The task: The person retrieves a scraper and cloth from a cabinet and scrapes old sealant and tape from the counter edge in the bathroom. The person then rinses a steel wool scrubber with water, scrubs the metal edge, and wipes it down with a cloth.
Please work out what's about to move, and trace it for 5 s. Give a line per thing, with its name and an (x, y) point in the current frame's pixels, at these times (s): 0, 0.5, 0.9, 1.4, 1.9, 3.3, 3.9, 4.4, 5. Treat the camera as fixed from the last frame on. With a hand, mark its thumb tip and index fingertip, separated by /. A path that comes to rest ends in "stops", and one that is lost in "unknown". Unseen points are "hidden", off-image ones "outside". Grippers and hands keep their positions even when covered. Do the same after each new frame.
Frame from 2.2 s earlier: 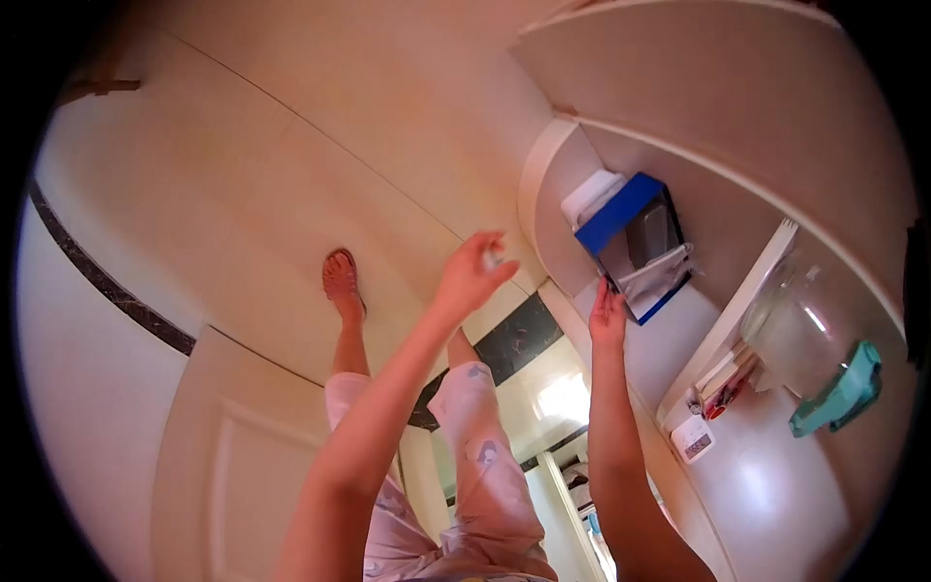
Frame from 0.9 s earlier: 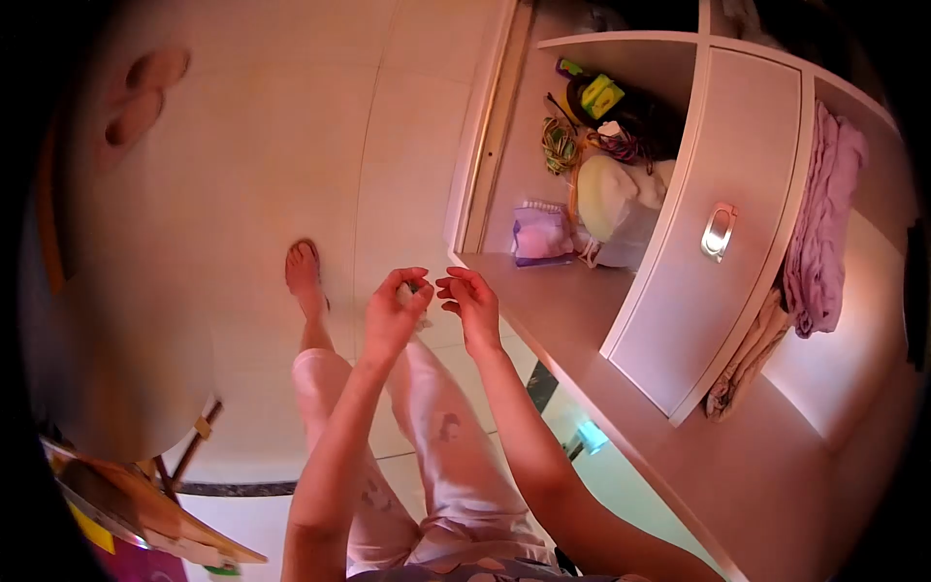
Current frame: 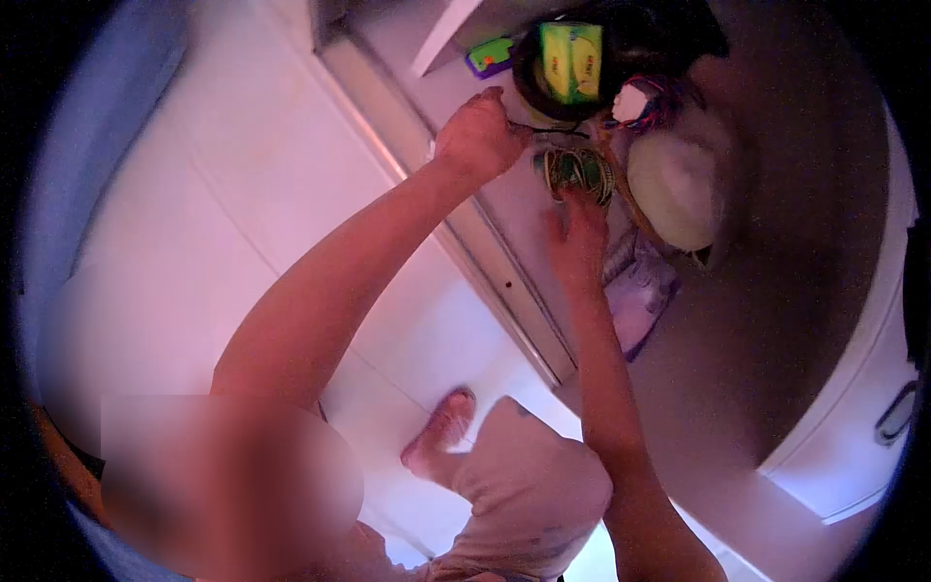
crumpled white cloth: (435, 148) (549, 195) (554, 54) (585, 200) hidden (528, 176) (528, 153) (498, 146) (432, 121)
green and yellow strap: (572, 170) (588, 251) (584, 249) (420, 301) stops
black bag: (640, 36) (627, 55) (614, 50) (656, 87) (656, 87) (630, 34) (642, 122) (646, 110) (653, 178)
green tissue pack: (570, 61) (619, 97) (601, 74) (594, 317) stops
purple zip pouch: (640, 295) (640, 295) (640, 295) (597, 248) (581, 284) (563, 356) stops
flat yellow bag: hidden hidden hidden hidden hidden (552, 27) (552, 27) (595, 31) (669, 84)
left hand: (522, 130)/(494, 89) (601, 158)/(572, 107) (567, 96)/(552, 79) (593, 207)/(619, 187) (565, 164)/(591, 135) (583, 201)/(598, 176) (606, 166)/(621, 123) (569, 178)/(584, 156) (483, 143)/(489, 130)
right hand: (554, 215)/(564, 189) (585, 276)/(589, 262) (568, 282)/(576, 268) (551, 274)/(594, 260) (614, 331)/(619, 320) (595, 64)/(595, 18) (629, 239)/(638, 208) (563, 67)/(560, 45) (672, 112)/(680, 108)

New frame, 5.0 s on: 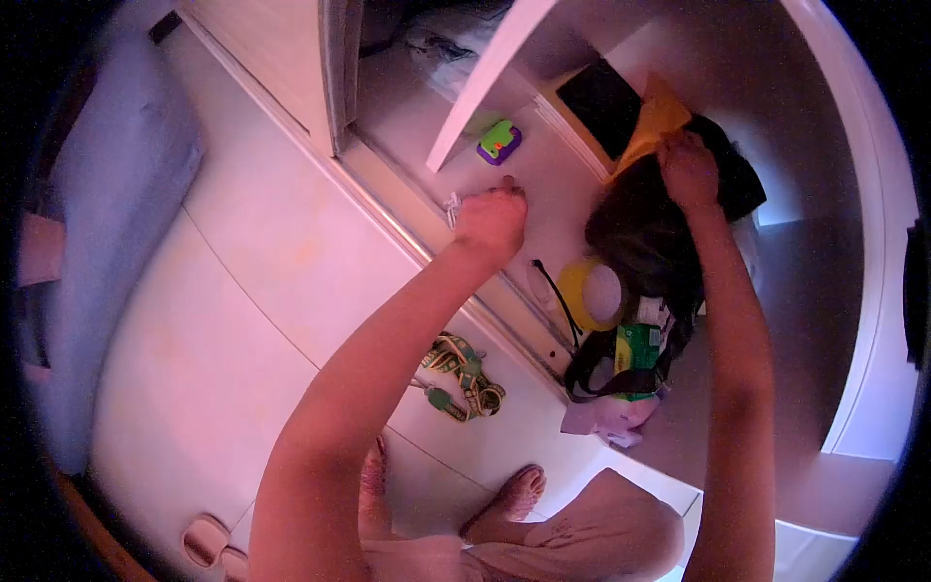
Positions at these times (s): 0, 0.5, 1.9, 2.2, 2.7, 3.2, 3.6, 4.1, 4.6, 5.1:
crumpled white cloth: (454, 208) (582, 207) (572, 468) (509, 453) (528, 451) (550, 444) (537, 450) (573, 428) (589, 422) (614, 398)
black bag: (662, 218) (680, 179) (630, 153) (626, 94) (683, 159) (673, 166) (687, 164) (687, 164) (687, 164) (696, 125)
green tissue pack: (634, 358) (634, 358) (634, 358) (634, 358) (634, 358) (634, 358) (625, 390) (655, 338) stops
purple zip pouch: (611, 416) (611, 416) (611, 416) (611, 416) (611, 416) (626, 413) (607, 411) (607, 383) (625, 379) (622, 368)
pale yellow item in plastic bag: (718, 265) (718, 265) (718, 265) (718, 265) (718, 265) (718, 265) (718, 265) (718, 265) (730, 235) (701, 201)
yellow tape roll: (591, 294) (591, 294) (591, 294) (591, 294) (599, 239) (593, 193) (575, 170) stops
flat yellow bag: (655, 124) (622, 124) hidden hidden hidden hidden hidden hidden hidden hidden
left hand: (504, 221)/(507, 208) (633, 255)/(663, 231) (665, 69)/(671, 37) (631, 39)/(611, 15) (600, 251)/(627, 256) (567, 231)/(575, 216) (585, 387)/(625, 375) (663, 351)/(681, 353) (695, 236)/(722, 251) (645, 136)/(663, 130)
right hand: (663, 149)/(670, 143) (688, 212)/(716, 190) (597, 448)/(586, 440) (532, 439)/(521, 434) (557, 442)/(549, 429) (588, 429)/(580, 420) (564, 434)/(575, 417) (580, 418)/(602, 411) (590, 413)/(601, 405) (615, 396)/(637, 381)

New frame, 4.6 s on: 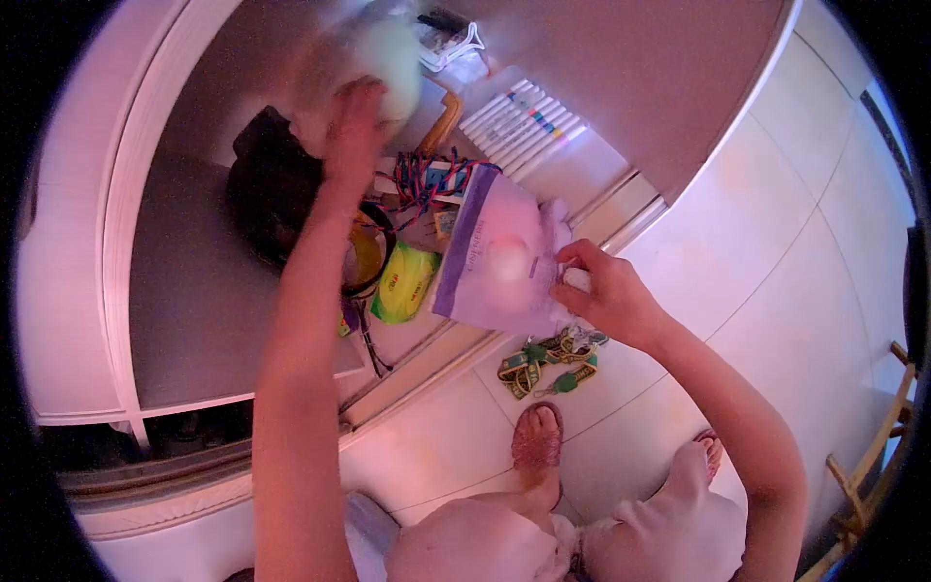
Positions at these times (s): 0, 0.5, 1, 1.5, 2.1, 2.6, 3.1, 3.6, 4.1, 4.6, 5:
crumpled white cloth: (577, 282) (561, 233) hidden hidden hidden hidden hidden hidden (639, 313) (606, 285) (668, 334)
green and yellow strap: (548, 364) (548, 364) (548, 364) (548, 364) (548, 364) (548, 364) (548, 364) (548, 364) (589, 327) (645, 217) (639, 241)
black bag: (274, 189) (256, 205) (258, 195) stops
purple zip pouch: (503, 255) (484, 263) (473, 298) (473, 298) (473, 298) (473, 298) (471, 274) (485, 193) stops
pale yellow item in plastic bag: (361, 84) (326, 150) (326, 150) (327, 142) (315, 152) (315, 152) (331, 147) (331, 147) (331, 147) (331, 147) (327, 116)
left hand: (380, 122)/(382, 88) (296, 213)/(284, 200) (468, 126)/(480, 113) (353, 129)/(356, 93) (334, 128)/(340, 90) (386, 150)/(395, 112) (513, 353)/(478, 286) (545, 346)/(556, 310) (574, 339)/(565, 299) (486, 122)/(488, 113) (389, 103)/(395, 82)
right hand: (557, 288)/(564, 257) (558, 232)/(546, 195) (538, 216)/(525, 196) (545, 231)/(530, 206) (555, 231)/(532, 202) (580, 256)/(548, 220) (579, 307)/(552, 273) (625, 327)/(614, 305) (618, 303)/(611, 266) (614, 307)/(600, 284) (622, 353)/(615, 344)

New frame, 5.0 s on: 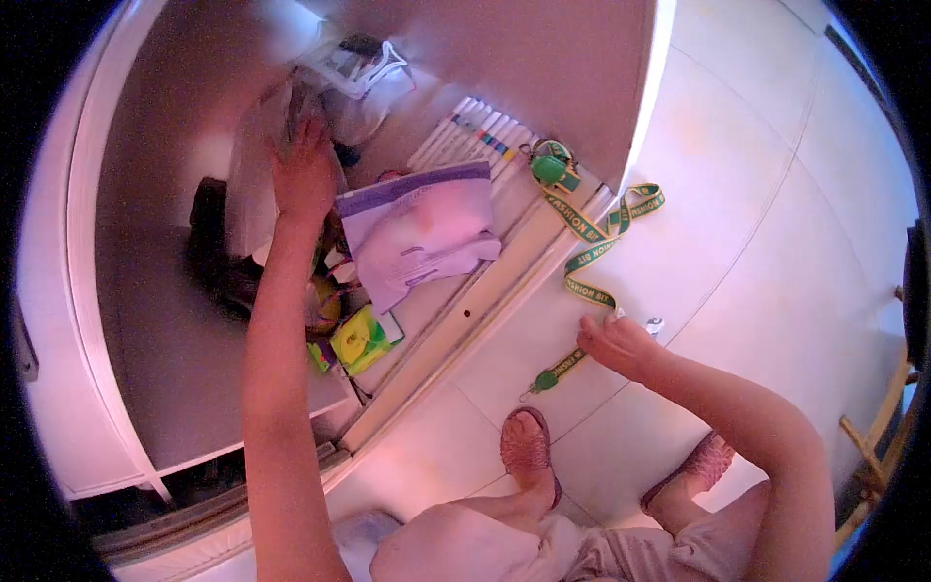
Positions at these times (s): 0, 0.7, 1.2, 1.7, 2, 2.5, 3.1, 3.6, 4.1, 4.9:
crumpled white cloth: (640, 324) (610, 246) (639, 253) (631, 305) (622, 294) (758, 429) hidden hidden hidden hidden
green and yellow strap: (599, 233) (593, 210) (602, 204) (618, 212) (524, 244) hidden hidden hidden hidden hidden
purple zip pouch: (422, 233) (446, 255) (438, 189) (438, 189) (438, 189) (438, 189) hidden hidden hidden hidden
pale yellow item in plastic bag: (274, 167) (291, 189) (291, 189) (291, 189) (291, 189) (291, 189) hidden hidden hidden hidden
left hand: (323, 148)/(327, 126) (448, 235)/(435, 186) (512, 267)/(507, 196) (590, 293)/(601, 214) (480, 252)/(473, 226) (641, 324)/(622, 298) unknown
right hand: (595, 350)/(587, 342) (610, 256)/(613, 209) (614, 215)/(624, 202) (599, 276)/(599, 265) (604, 288)/(603, 236) (757, 385)/(743, 365) unknown

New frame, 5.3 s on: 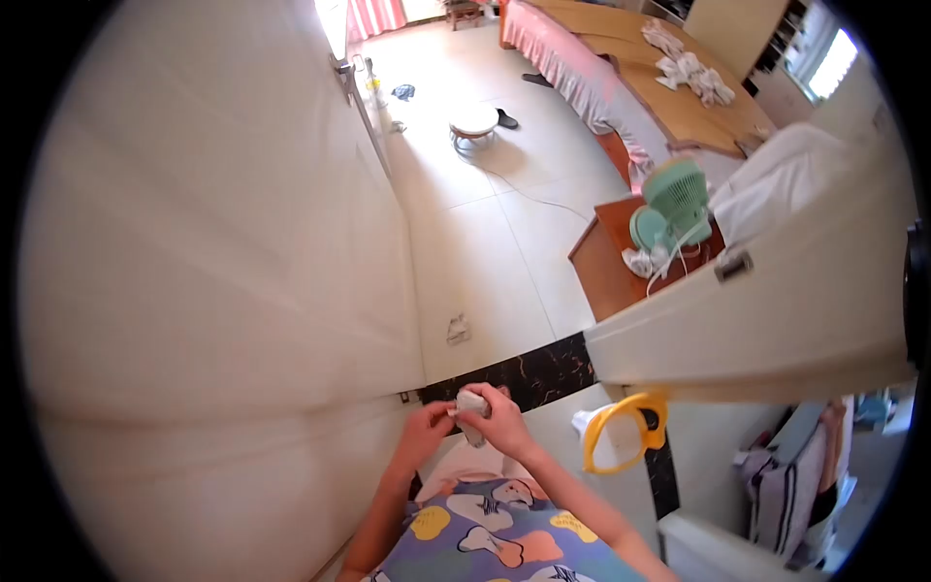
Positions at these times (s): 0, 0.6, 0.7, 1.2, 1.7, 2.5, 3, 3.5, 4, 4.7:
crumpled white cloth: (471, 410) (476, 100) (462, 81) (423, 43) (421, 22) (425, 39) (395, 66) (380, 69) (365, 73) hidden
black-handled scraper: hidden hidden hidden hidden hidden hidden hidden hidden (340, 89) (524, 79)
white cabinet door: hidden (350, 90) (350, 90) (350, 90) (347, 94) (405, 74) (413, 89) stops
left hand: (452, 423)/(454, 412) (469, 101)/(468, 100) (453, 83)/(452, 84) (385, 45)/(381, 48) (367, 55)/(352, 65) (450, 56)/(442, 65) (469, 79)/(469, 84) (461, 77)/(456, 85) (465, 70)/(458, 74) (528, 76)/(524, 79)
right hand: (461, 417)/(469, 393) (472, 100)/(473, 101) (457, 80)/(458, 81) (419, 41)/(419, 44) (417, 19)/(416, 24) (421, 40)/(421, 42) (388, 69)/(382, 71) (342, 105)/(335, 107) (347, 83)/(341, 86) (512, 74)/(512, 75)

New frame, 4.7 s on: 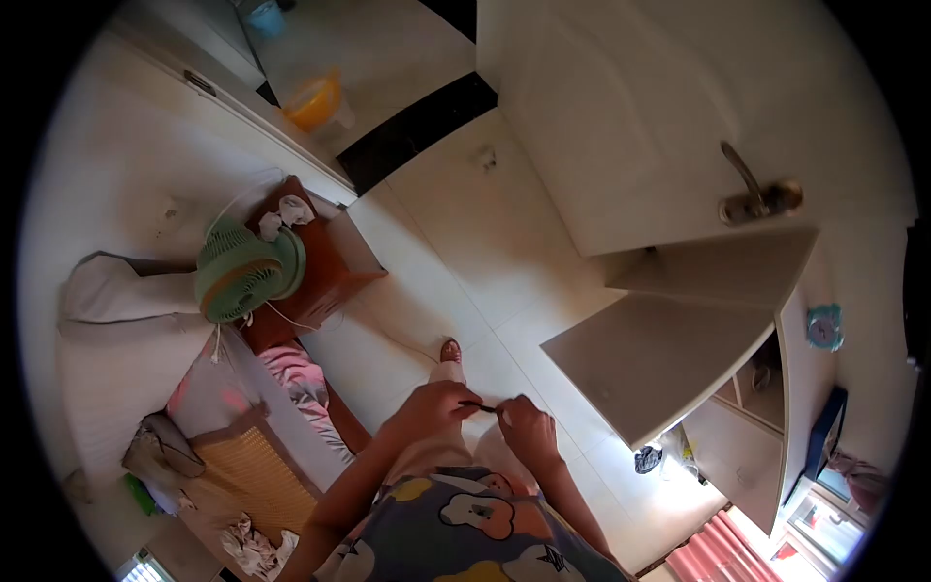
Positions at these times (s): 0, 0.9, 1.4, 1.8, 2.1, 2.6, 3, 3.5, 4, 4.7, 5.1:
crumpled white cloth: hidden (392, 71) outside outside outside outside outside outside outside outside outside
black-handled scraper: (480, 406) (336, 86) outside outside outside outside outside outside outside outside outside
left hand: (472, 408)/(479, 401) (323, 93)/(330, 93) outside outside outside outside outside outside outside outside outside
right hand: (504, 414)/(504, 413) (393, 61)/(395, 60) outside outside outside outside outside outside outside outside outside

